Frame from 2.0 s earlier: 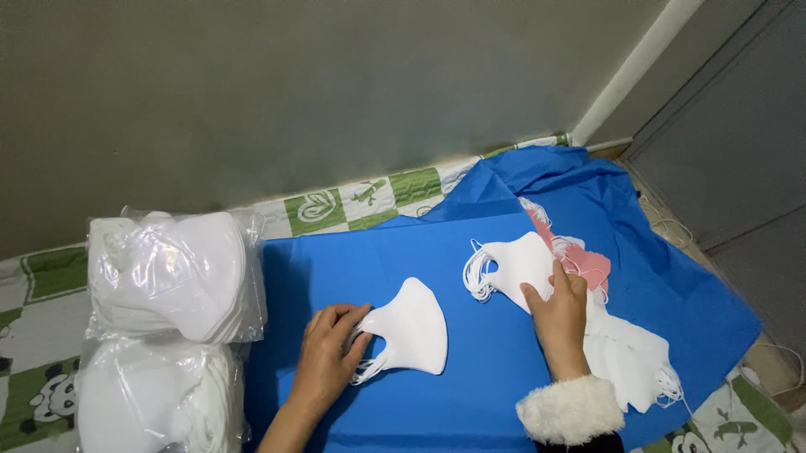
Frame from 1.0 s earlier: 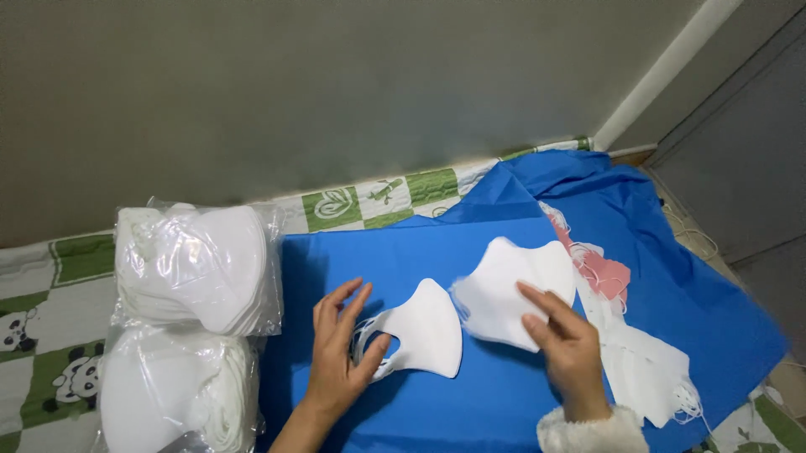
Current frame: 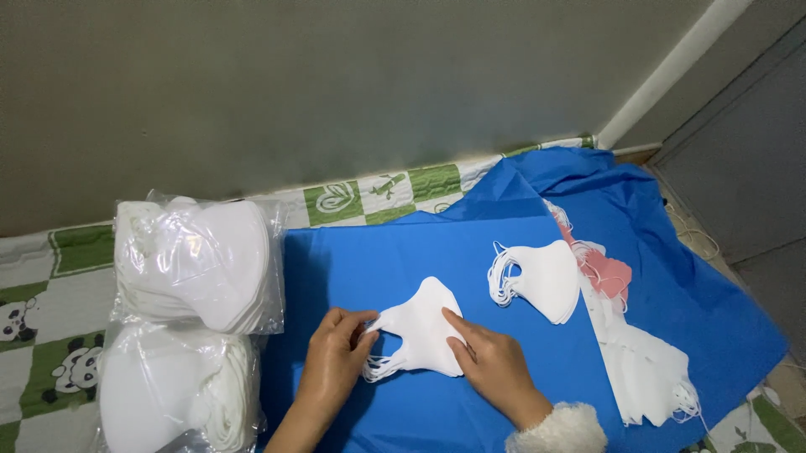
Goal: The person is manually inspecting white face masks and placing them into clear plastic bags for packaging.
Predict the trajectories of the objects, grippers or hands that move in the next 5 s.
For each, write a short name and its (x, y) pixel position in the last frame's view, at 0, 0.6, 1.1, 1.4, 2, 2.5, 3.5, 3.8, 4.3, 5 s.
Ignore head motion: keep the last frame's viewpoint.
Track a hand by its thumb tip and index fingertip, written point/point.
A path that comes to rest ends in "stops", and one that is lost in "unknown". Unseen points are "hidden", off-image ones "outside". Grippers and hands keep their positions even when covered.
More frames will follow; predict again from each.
white face mask: (549, 278) (549, 278) (549, 278) (549, 273) (443, 321) (432, 330) (437, 330) (437, 330) (437, 330) hidden
white face mask: hidden hidden hidden hidden (552, 279) (552, 279) (552, 279) (552, 279) (553, 271) (441, 322)
left hand: (373, 339)/(374, 320) (385, 335)/(378, 310) (388, 333)/(377, 311) (390, 333)/(376, 306) (387, 340)/(388, 316) (378, 347)/(378, 319) (390, 340)/(385, 311) (390, 339)/(385, 311) (394, 338)/(387, 307) (377, 335)/(381, 321)
right hand: (453, 343)/(446, 311) (541, 295)/(577, 274) (538, 297)/(569, 271) (533, 306)/(547, 259) (470, 337)/(464, 298) (451, 342)/(456, 303) (554, 296)/(590, 273) (550, 299)/(580, 274) (557, 300)/(589, 262) (474, 334)/(467, 307)

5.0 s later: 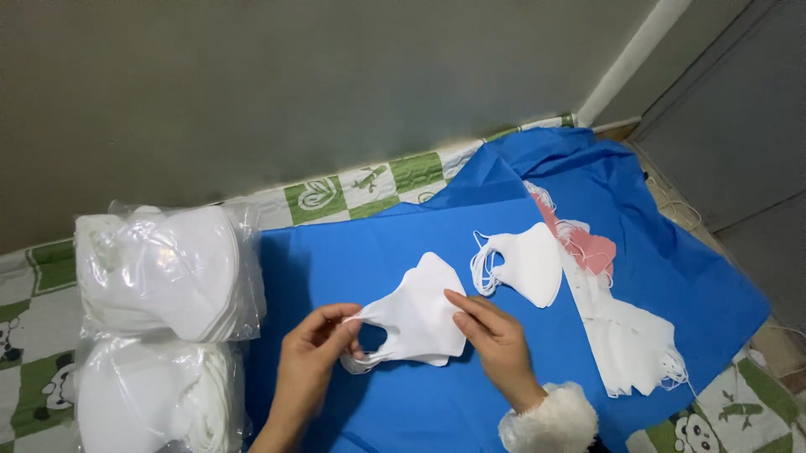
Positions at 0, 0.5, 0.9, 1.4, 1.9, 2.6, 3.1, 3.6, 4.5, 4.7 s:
white face mask: (530, 262) (530, 262) (530, 262) (530, 262) (530, 262) (521, 254) (407, 323) (416, 320) stops
left hand: (357, 328)/(362, 313) (354, 335)/(355, 319) (362, 341)/(367, 313) (370, 339)/(366, 307) (370, 337)/(365, 308) (373, 339)/(366, 304) (379, 350)/(384, 342) (365, 338)/(361, 315) (363, 335)/(362, 309) (369, 337)/(363, 305)
right hand: (455, 321)/(447, 294) (441, 328)/(436, 294) (439, 329)/(437, 298) (529, 284)/(564, 256) (523, 285)/(558, 254) (527, 281)/(534, 255) (435, 352)/(434, 321) (443, 323)/(442, 288) (466, 302)/(467, 280) (541, 278)/(562, 255)

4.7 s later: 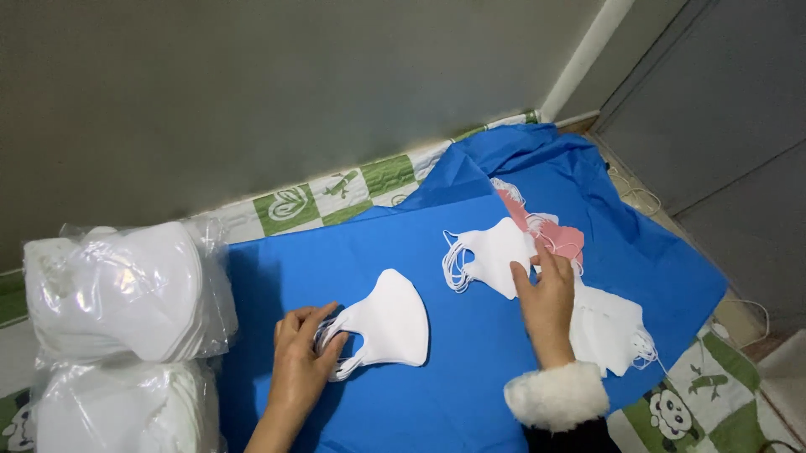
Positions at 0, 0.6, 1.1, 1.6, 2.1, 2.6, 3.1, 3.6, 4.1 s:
white face mask: (500, 254) (500, 254) (496, 250) (462, 280) (391, 318) stops
left hand: (344, 342)/(335, 310) (346, 341)/(338, 311) (349, 343)/(339, 312) (370, 355)/(345, 299) (328, 335)/(330, 322) (337, 346)/(327, 308) (342, 343)/(334, 313) stops
right hand: (510, 268)/(529, 244) (503, 275)/(532, 242) (505, 275)/(516, 240) (478, 310)/(478, 281) (423, 326)/(414, 296) (415, 328)/(407, 297) (482, 278)/(488, 254) (498, 275)/(530, 245) (507, 277)/(524, 237)

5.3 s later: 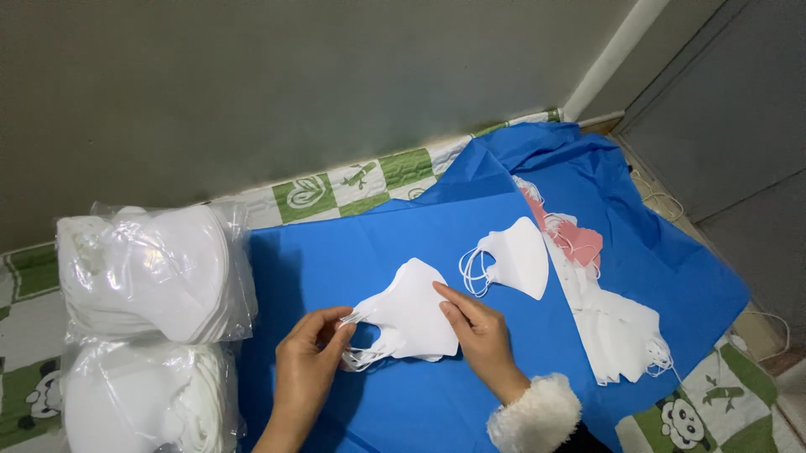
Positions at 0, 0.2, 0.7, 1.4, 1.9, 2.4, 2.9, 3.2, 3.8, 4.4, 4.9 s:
left hand: (352, 332)/(350, 317) (354, 337)/(353, 316) (357, 337)/(352, 307) (376, 335)/(373, 299) (374, 328)/(374, 303) (373, 327)/(361, 292) (371, 324)/(360, 292) (372, 325)/(361, 293) (374, 328)/(362, 293) stops
right hand: (441, 309)/(436, 286) (436, 313)/(431, 288) (433, 316)/(433, 290) (405, 357)/(433, 280) (400, 365)/(421, 289) (521, 275)/(551, 248) (520, 278)/(549, 253) (520, 279)/(552, 252) (522, 280)/(546, 258) stops

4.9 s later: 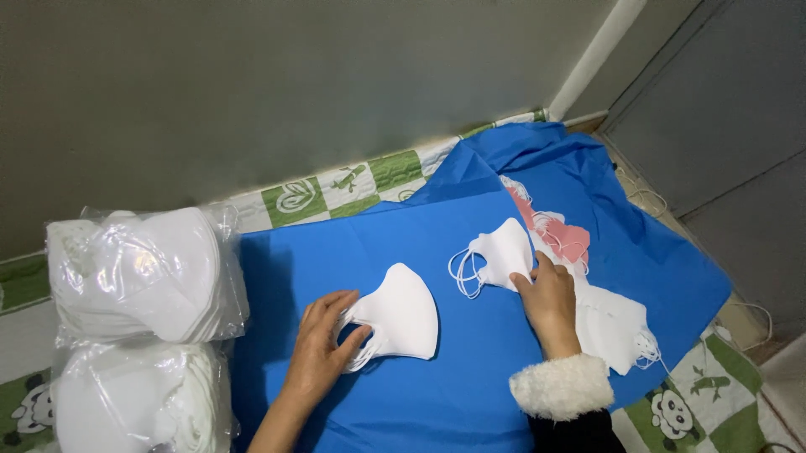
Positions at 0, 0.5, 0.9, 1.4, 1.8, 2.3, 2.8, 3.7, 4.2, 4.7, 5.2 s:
white face mask: (506, 253) (514, 253) (512, 251) (511, 252) (453, 309) (403, 309) stops
left hand: (369, 333)/(358, 297) (371, 334)/(360, 297) (372, 337)/(361, 297) (371, 333)/(359, 294) (399, 361)/(377, 290) (341, 323)/(344, 317) (342, 327)/(339, 307) (337, 335)/(347, 296) (362, 328)/(365, 300) (356, 329)/(357, 291) (354, 323)/(342, 284)
right hand: (514, 277)/(538, 254) (528, 277)/(542, 238) (527, 276)/(540, 233) (534, 259)/(540, 250) (492, 302)/(495, 281) (434, 315)/(429, 280) (424, 317)/(420, 288) (427, 321)/(417, 290) (415, 323)/(432, 286) (507, 267)/(523, 244) (519, 270)/(531, 237)

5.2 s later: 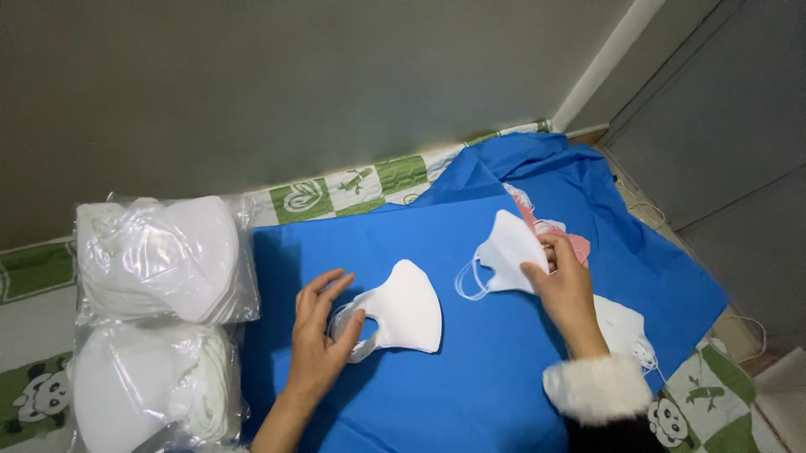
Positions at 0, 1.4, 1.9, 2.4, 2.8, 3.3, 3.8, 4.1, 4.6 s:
white face mask: (514, 253) (404, 308) (413, 316) stops
bunch of white face masks: hidden hidden (628, 344) (628, 344) (628, 344) (608, 344) (626, 345) (637, 295) (506, 260)
left hand: (366, 317)/(354, 279) (345, 325)/(347, 303) (368, 328)/(359, 293) (341, 328)/(335, 298) (285, 336)/(278, 304) (281, 343)/(274, 314) (312, 344)/(305, 313) (343, 335)/(336, 305) (354, 330)/(347, 295)
right hand: (524, 271)/(536, 240) (429, 312)/(426, 287) (592, 331)/(591, 311) (590, 402)/(590, 392) (561, 382)/(582, 346) (530, 373)/(537, 347) (607, 355)/(622, 336) (615, 306)/(618, 281) (514, 257)/(533, 235)

